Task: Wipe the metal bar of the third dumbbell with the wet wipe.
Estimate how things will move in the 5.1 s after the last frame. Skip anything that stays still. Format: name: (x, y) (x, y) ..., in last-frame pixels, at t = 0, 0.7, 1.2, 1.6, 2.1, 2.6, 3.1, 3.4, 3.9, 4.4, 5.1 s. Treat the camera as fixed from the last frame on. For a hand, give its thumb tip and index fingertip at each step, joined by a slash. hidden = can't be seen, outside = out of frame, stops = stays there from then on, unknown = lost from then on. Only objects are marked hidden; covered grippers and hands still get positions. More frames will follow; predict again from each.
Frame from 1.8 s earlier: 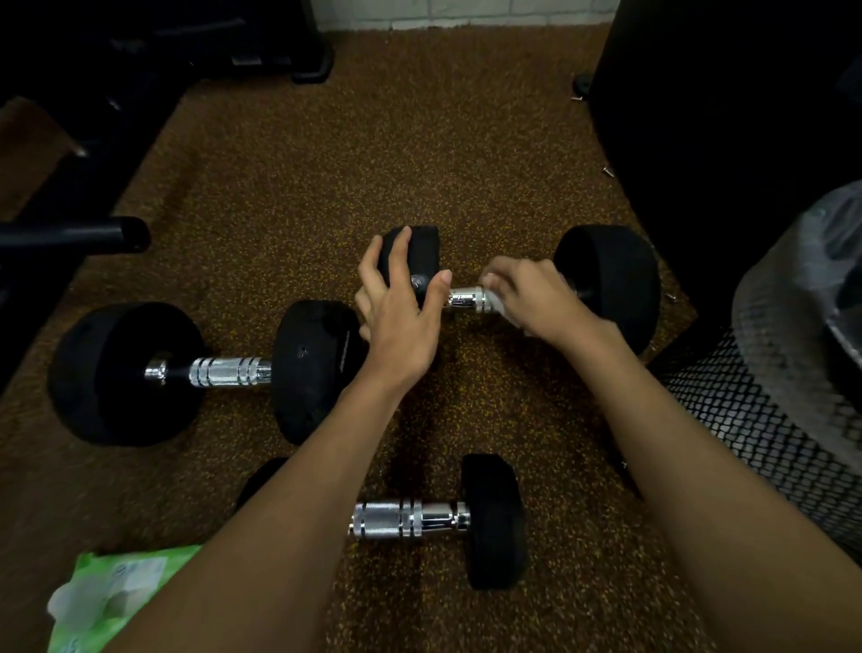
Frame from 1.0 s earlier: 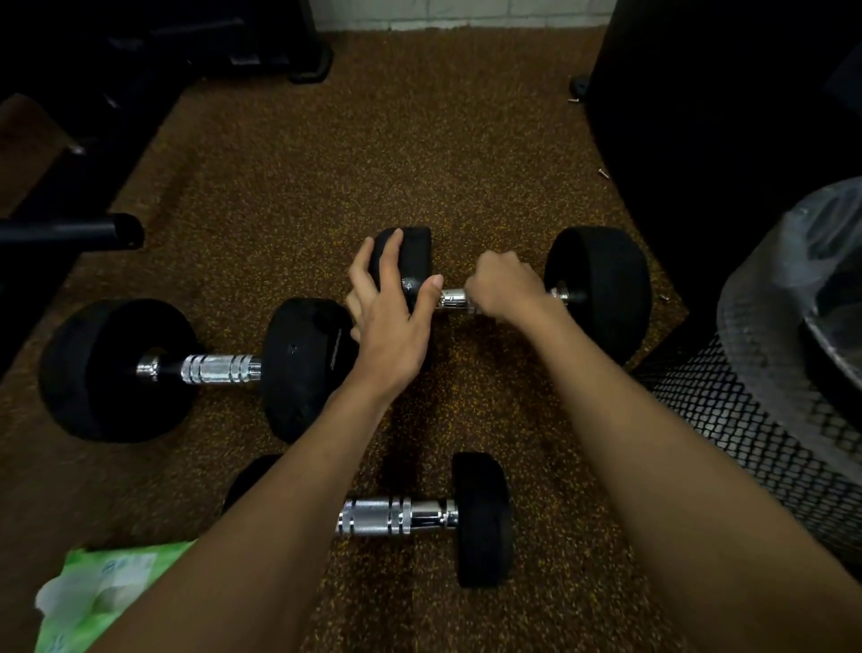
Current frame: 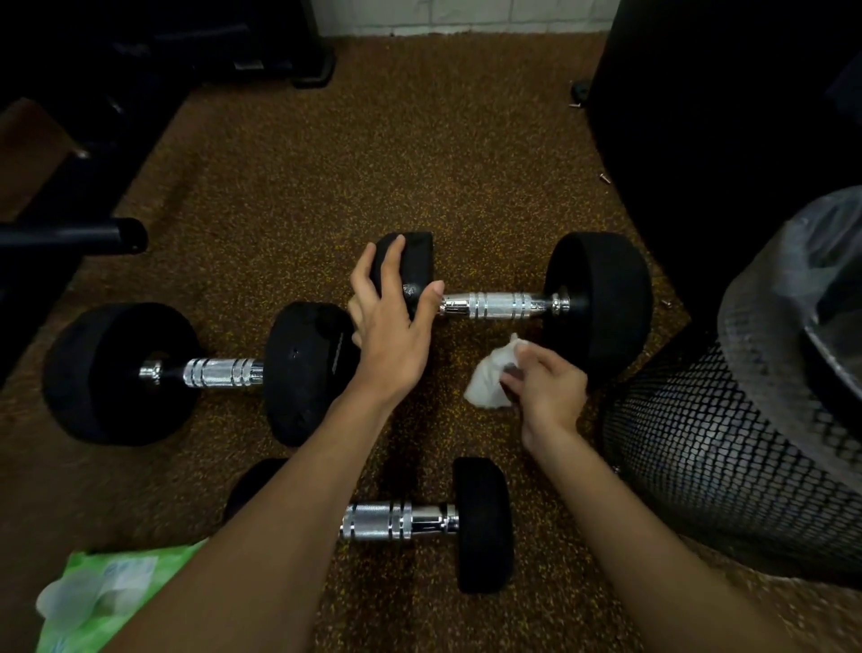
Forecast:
white wet wipe: (493, 376) (485, 331) (468, 299) (461, 308) (454, 317) (451, 291) (449, 306) (462, 322) (448, 314) (490, 353) (463, 328)
right hand: (525, 346)/(525, 340) (502, 331)/(490, 317) (482, 295)/(471, 289) (442, 282)/(436, 295) (440, 282)/(439, 293) (448, 290)/(456, 293) (459, 319)/(444, 295) (436, 275)/(451, 295) (461, 323)/(443, 292) (490, 357)/(486, 339) (467, 338)/(454, 317)

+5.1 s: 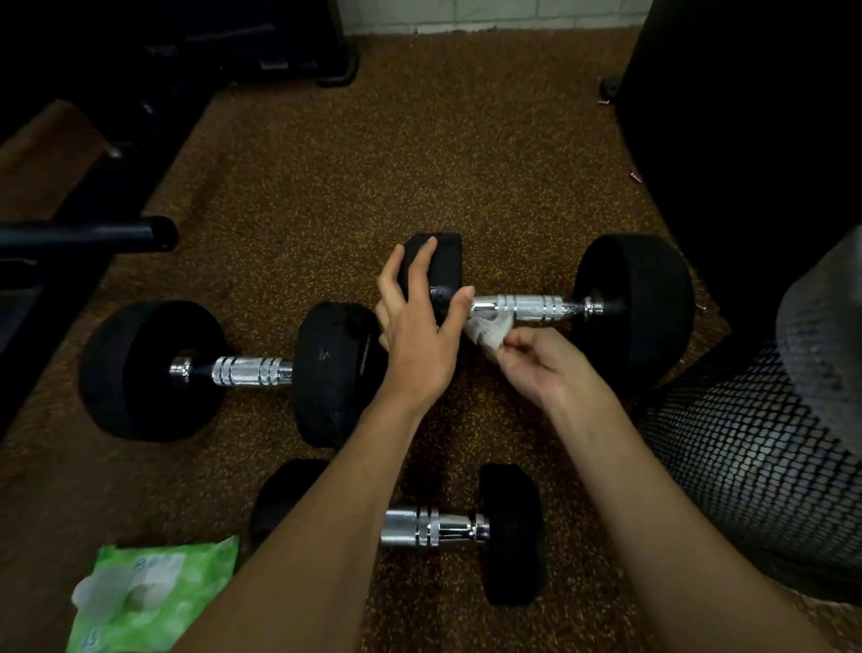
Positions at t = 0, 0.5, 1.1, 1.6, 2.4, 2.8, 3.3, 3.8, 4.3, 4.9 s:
white wet wipe: (490, 330) (489, 305) (472, 321) (471, 331) (473, 326) (476, 315) (528, 317) (542, 294) (540, 245) (569, 300)
left hand: (471, 286)/(437, 237) (472, 287)/(436, 237) (470, 285)/(435, 235) (469, 285)/(435, 235) (469, 285)/(435, 235) (471, 281)/(437, 233) (481, 271)/(464, 220) (557, 251)/(561, 266) (541, 246)/(540, 243) (561, 280)/(558, 297)
right hand: (495, 341)/(481, 319) (493, 323)/(479, 308) (473, 317)/(469, 289) (479, 332)/(478, 297) (480, 327)/(469, 295) (494, 323)/(484, 303) (540, 304)/(540, 277) (576, 281)/(557, 242) (654, 247)/(651, 232) (658, 255)/(656, 237)

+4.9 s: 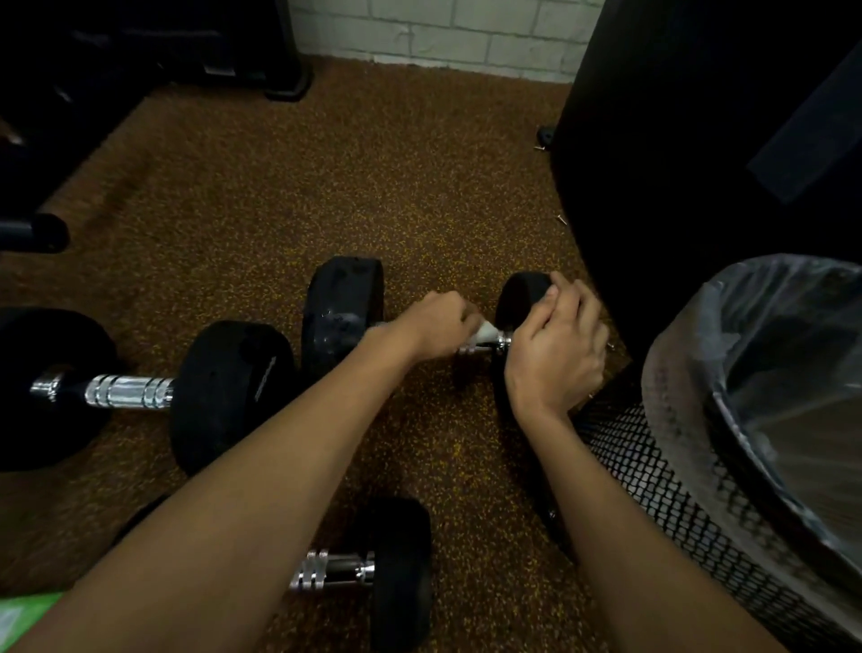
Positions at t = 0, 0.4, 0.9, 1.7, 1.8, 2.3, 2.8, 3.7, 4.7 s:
white wet wipe: (483, 333) (500, 334) hidden hidden hidden (494, 341) (487, 350) (506, 326) (489, 343)
left hand: (476, 313)/(475, 329) (498, 317)/(487, 321) (496, 332)/(497, 327) (494, 327)/(481, 327) (485, 332)/(485, 323) (495, 337)/(486, 323) (508, 343)/(484, 349) (503, 331)/(487, 335) (474, 368)/(487, 344)

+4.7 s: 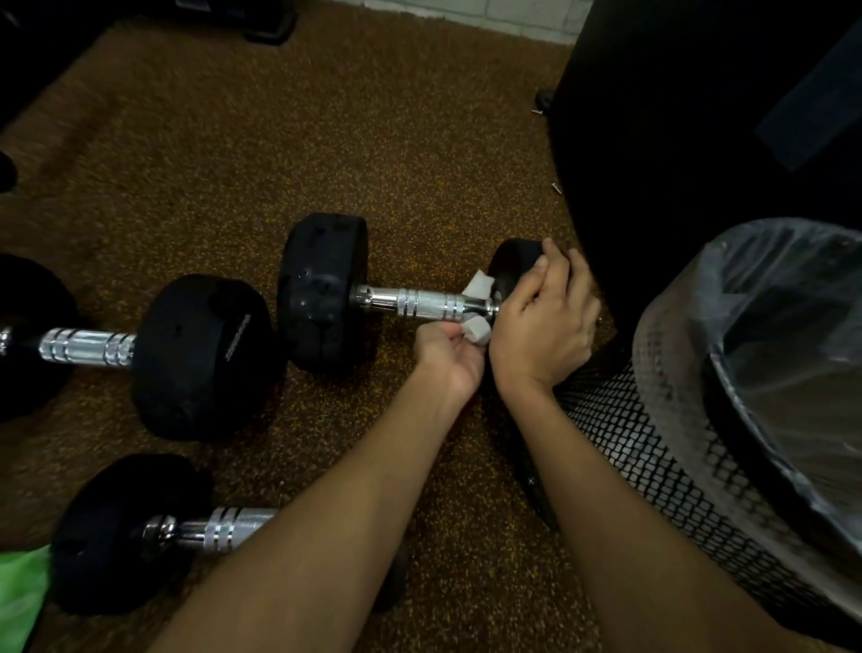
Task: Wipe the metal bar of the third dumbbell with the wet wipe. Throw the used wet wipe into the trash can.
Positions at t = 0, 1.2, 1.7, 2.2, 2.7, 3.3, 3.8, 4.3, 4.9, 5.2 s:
white wet wipe: (477, 310) (448, 249) (490, 311) (472, 299) (444, 281) (395, 278) (426, 290) (413, 300) (395, 314) (393, 332)
left hand: (460, 334)/(474, 311) (446, 253)/(463, 238) (469, 311)/(492, 284) (479, 281)/(460, 292) (420, 325)/(446, 270) (399, 311)/(396, 263) (415, 300)/(415, 279) (414, 290)/(406, 286) (387, 354)/(391, 324) (368, 318)/(385, 311)
right hand: (546, 267)/(551, 246) (547, 267)/(552, 247) (547, 266)/(553, 247) (546, 267)/(551, 247) (546, 267)/(551, 247) (547, 269)/(552, 249) (547, 267)/(552, 247) (548, 264)/(552, 244) (540, 262)/(549, 244) (467, 256)/(497, 229)

